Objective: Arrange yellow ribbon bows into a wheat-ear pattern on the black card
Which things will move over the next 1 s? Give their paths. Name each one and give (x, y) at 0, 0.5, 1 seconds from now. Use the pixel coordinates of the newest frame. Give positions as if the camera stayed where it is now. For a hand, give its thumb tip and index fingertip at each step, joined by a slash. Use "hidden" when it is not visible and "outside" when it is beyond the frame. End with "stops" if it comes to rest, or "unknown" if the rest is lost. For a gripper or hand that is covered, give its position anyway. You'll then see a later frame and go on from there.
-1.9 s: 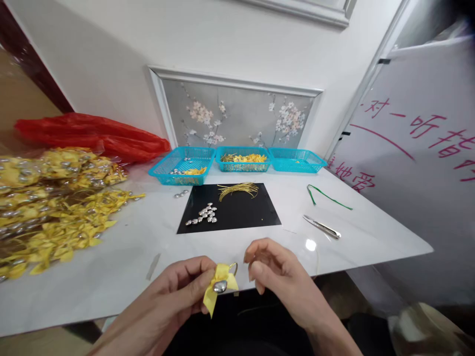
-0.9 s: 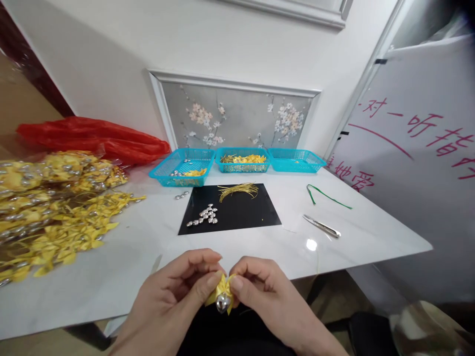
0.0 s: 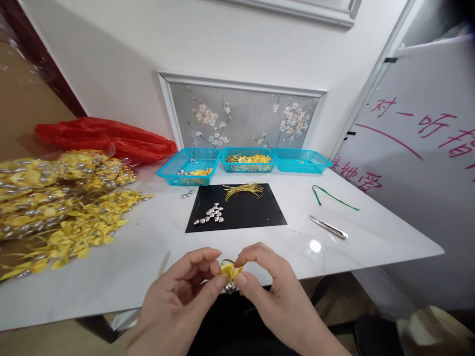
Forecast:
left hand: (230, 271)/(218, 258) (227, 274)/(223, 263) (211, 262)/(217, 256)
right hand: (235, 272)/(234, 277) (232, 256)/(236, 283) (231, 254)/(234, 282)

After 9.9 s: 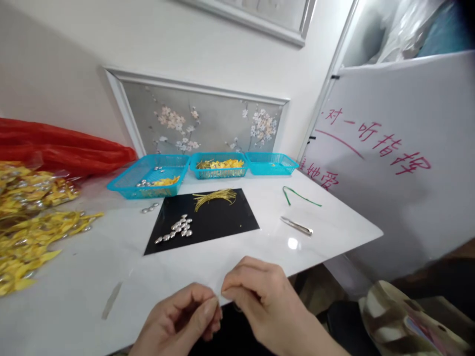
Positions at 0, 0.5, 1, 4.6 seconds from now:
thin gold wire strand: (220, 297) (218, 302) (217, 308) (238, 256)
right hand: (228, 285)/(217, 304) (207, 319)/(197, 326) (229, 294)/(221, 316) (332, 220)/(328, 217)

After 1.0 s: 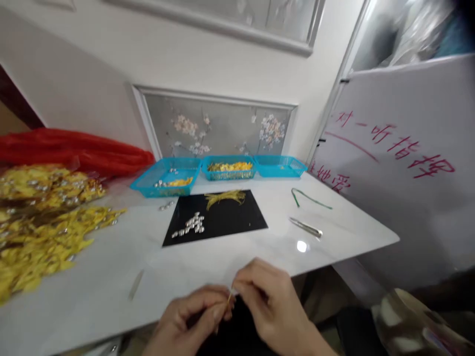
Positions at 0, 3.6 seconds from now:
thin gold wire strand: (230, 295) (249, 251)
right hand: (241, 283)/(234, 302) (342, 221)/(339, 219)

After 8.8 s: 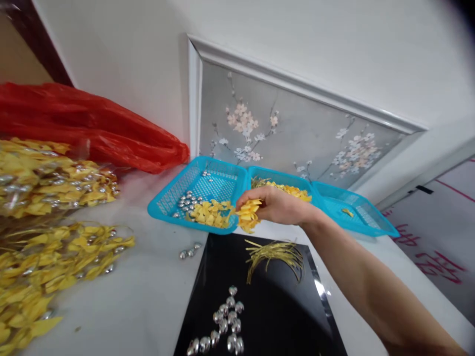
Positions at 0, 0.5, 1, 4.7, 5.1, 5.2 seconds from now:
bunch of yellow ribbon bows: (249, 214) (300, 328) outside stops
right hand: (251, 215)/(234, 214) (326, 338)/(291, 320) (368, 348)/(342, 325) (387, 312)/(368, 303) (362, 341)/(350, 331) (343, 328)/(339, 317)

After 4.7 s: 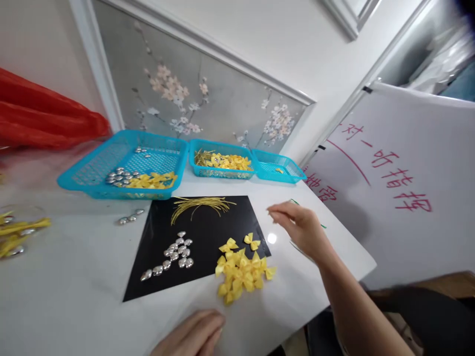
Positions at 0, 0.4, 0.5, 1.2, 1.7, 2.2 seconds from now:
right hand: (270, 214)/(263, 214) (268, 242)/(263, 240) (258, 240)/(257, 235) outside outside outside

